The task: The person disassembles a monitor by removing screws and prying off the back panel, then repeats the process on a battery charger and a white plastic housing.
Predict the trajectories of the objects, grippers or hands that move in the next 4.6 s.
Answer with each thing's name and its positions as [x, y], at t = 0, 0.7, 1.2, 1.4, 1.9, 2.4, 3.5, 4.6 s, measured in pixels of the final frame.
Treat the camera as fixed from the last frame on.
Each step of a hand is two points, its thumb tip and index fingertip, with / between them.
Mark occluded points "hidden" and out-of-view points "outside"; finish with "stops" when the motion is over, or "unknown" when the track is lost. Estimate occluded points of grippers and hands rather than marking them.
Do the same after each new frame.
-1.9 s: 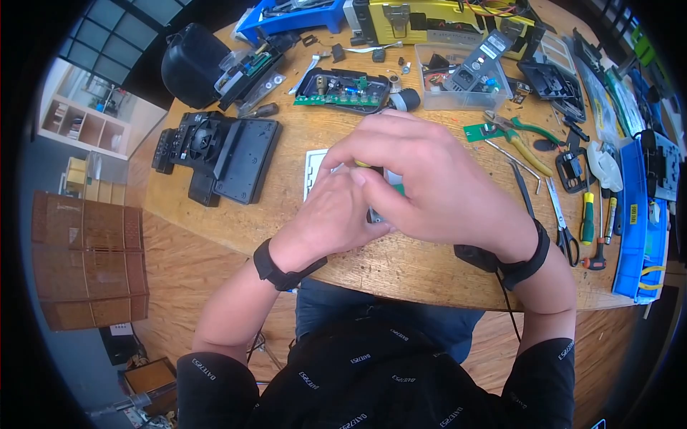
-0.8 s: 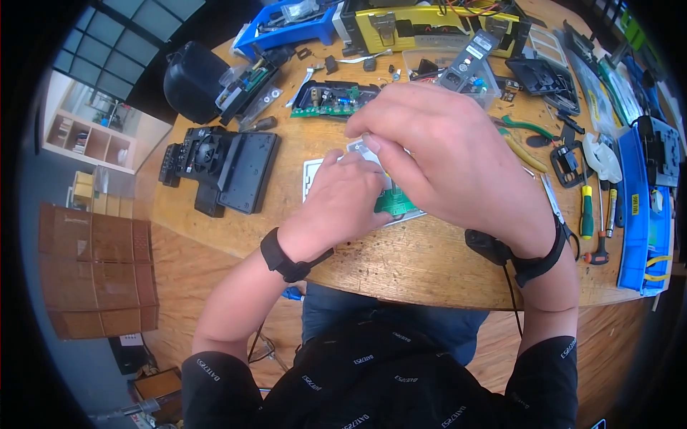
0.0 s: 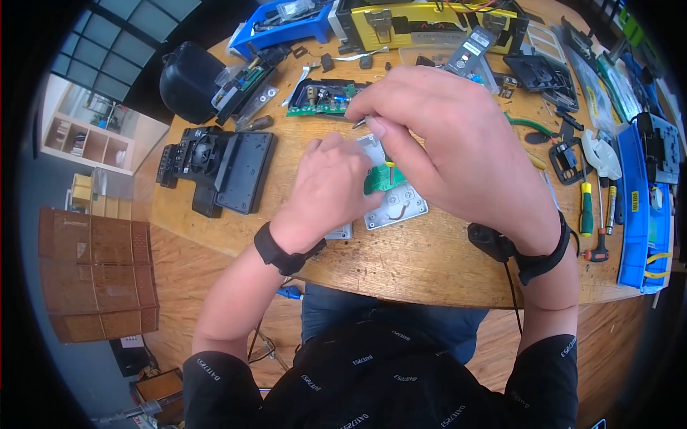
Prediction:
green and yellow screwdriver: [390, 161] [390, 151] [390, 150] [397, 149] [407, 140] [408, 137] [411, 141] [404, 143]
white rectangular back cover: [337, 230] [337, 230] [325, 192] [316, 185] [390, 173] [391, 170] [346, 170] [289, 168]
white rectangular housing base: [389, 187] [389, 187] [389, 187] [389, 187] [389, 187] [409, 191] [367, 175] [306, 174]
left hand: [379, 190]/[367, 173] [335, 193]/[311, 164] [346, 222]/[310, 176] [333, 213]/[300, 169] [403, 214]/[381, 151] [415, 209]/[380, 148] [359, 196]/[318, 148] [304, 187]/[267, 148]
right hand: [386, 123]/[372, 111] [388, 121]/[371, 109] [393, 114]/[378, 104] [396, 111]/[381, 98] [409, 98]/[390, 85] [411, 94]/[395, 81] [415, 98]/[393, 83] [410, 104]/[390, 91]

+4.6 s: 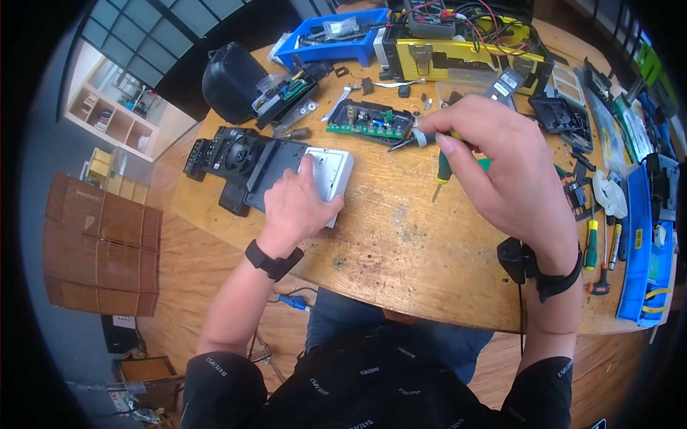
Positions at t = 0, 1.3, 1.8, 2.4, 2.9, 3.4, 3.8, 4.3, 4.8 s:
green and yellow screwdriver: [444, 169] hidden hidden [665, 252] [658, 251] [665, 259] [664, 257] hidden hidden
white rectangular back cover: [325, 180] [325, 154] [320, 162] stops
white rectangular housing base: [341, 188] [343, 163] [342, 166] stops
left hand: [336, 200]/[306, 158] [336, 175]/[313, 144] [399, 167]/[384, 159] [460, 187]/[444, 199] [459, 196]/[444, 204] [456, 193]/[445, 202] [456, 194]/[445, 202] [459, 196]/[447, 204] [464, 190]/[452, 203]
right hand: [452, 138]/[437, 126] [431, 156]/[432, 151] [440, 145]/[433, 130] [680, 206]/[677, 199] [670, 208]/[666, 219] [675, 215]/[672, 219] [672, 216]/[668, 220] [667, 228]/[672, 232] [672, 231]/[676, 225]

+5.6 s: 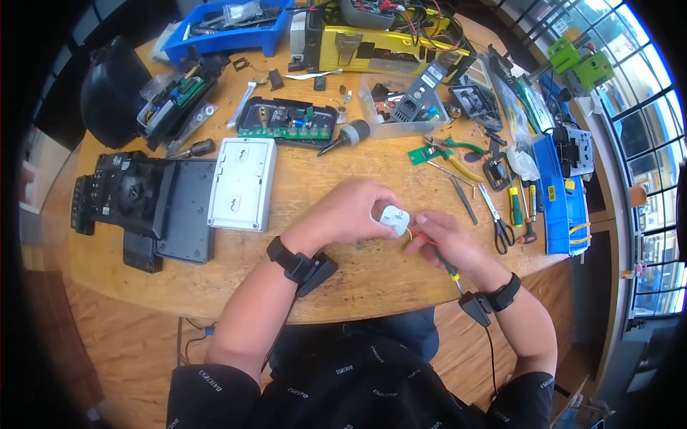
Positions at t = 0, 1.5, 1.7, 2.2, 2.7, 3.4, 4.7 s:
green and yellow screwdriver: [445, 262] [437, 211] [438, 209] [427, 209] [432, 200] [434, 202] [434, 224]
right hand: [415, 217]/[404, 226] [443, 211]/[449, 202] [443, 206]/[451, 196] [417, 208]/[428, 189] [431, 197]/[439, 175] [430, 198]/[437, 176] [432, 216]/[453, 213]

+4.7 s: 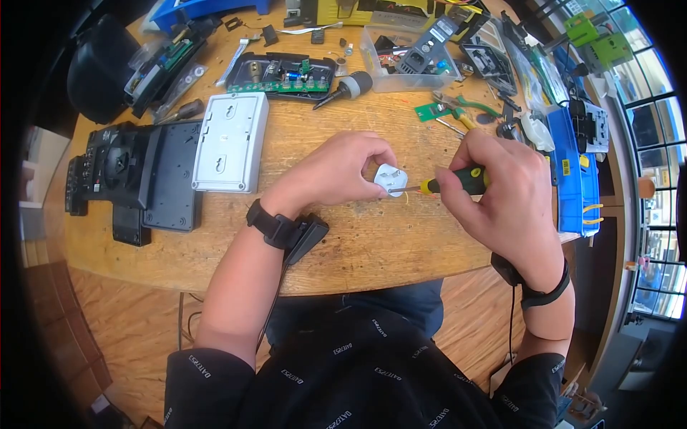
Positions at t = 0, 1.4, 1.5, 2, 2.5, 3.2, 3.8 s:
green and yellow screwdriver: [445, 183] [430, 184] [430, 185] [435, 183] [442, 182] [466, 165] [465, 164]
right hand: [444, 174]/[469, 171] [432, 192]/[436, 168] [431, 190]/[438, 165] [435, 184]/[447, 160] [439, 187]/[453, 161] [471, 164]/[480, 155] [463, 160]/[477, 153]

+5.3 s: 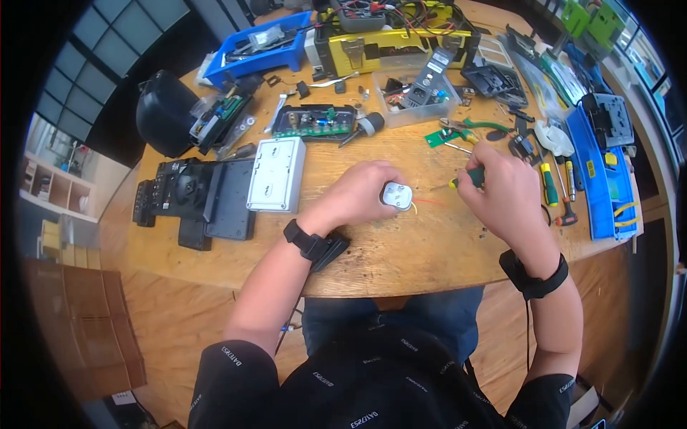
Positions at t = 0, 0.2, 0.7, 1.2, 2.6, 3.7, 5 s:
green and yellow screwdriver: [465, 180] [466, 180] [464, 182] [464, 185] hidden [531, 169] [522, 128]
small white motor with wires: [397, 195] [384, 197] [380, 201] [330, 114] [339, 96] stops
white rounded plastic shell: [554, 138] [554, 138] [554, 138] [554, 138] [554, 138] [554, 138] [510, 107]
left hand: [393, 208]/[400, 188] [381, 211]/[385, 190] [379, 213]/[382, 190] [335, 128]/[330, 107] [342, 84]/[337, 79] [392, 212]/[381, 188] [397, 213]/[383, 189]
right hand: [464, 174]/[478, 171] [464, 174]/[478, 170] [462, 174]/[476, 171] [461, 179]/[477, 176] [445, 179]/[458, 173] [535, 183]/[539, 170] [534, 131]/[534, 121]

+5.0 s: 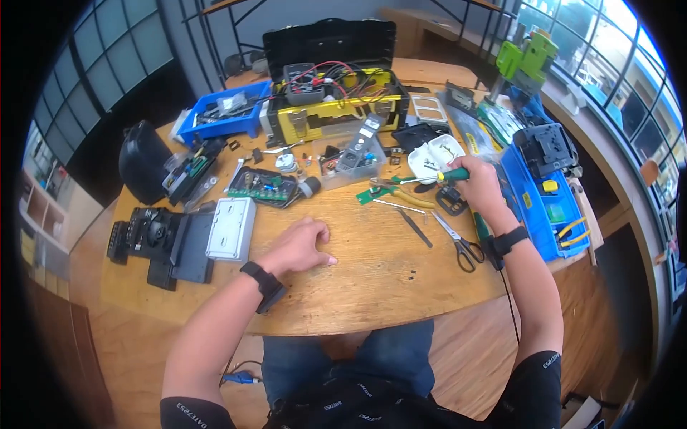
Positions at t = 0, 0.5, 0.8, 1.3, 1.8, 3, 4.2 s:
green and yellow screwdriver: [444, 176] [417, 197] [417, 198] [417, 200] [400, 161] hidden [377, 163]
white rounded plastic shell: [435, 159] [401, 177] [401, 177] [403, 179] [389, 147] hidden [361, 143]
right hand: [457, 177]/[455, 168] [430, 189]/[426, 183] [428, 191]/[425, 185] [428, 194]/[426, 188] [415, 157]/[412, 152] [326, 136]/[322, 128] [394, 151]/[381, 145]

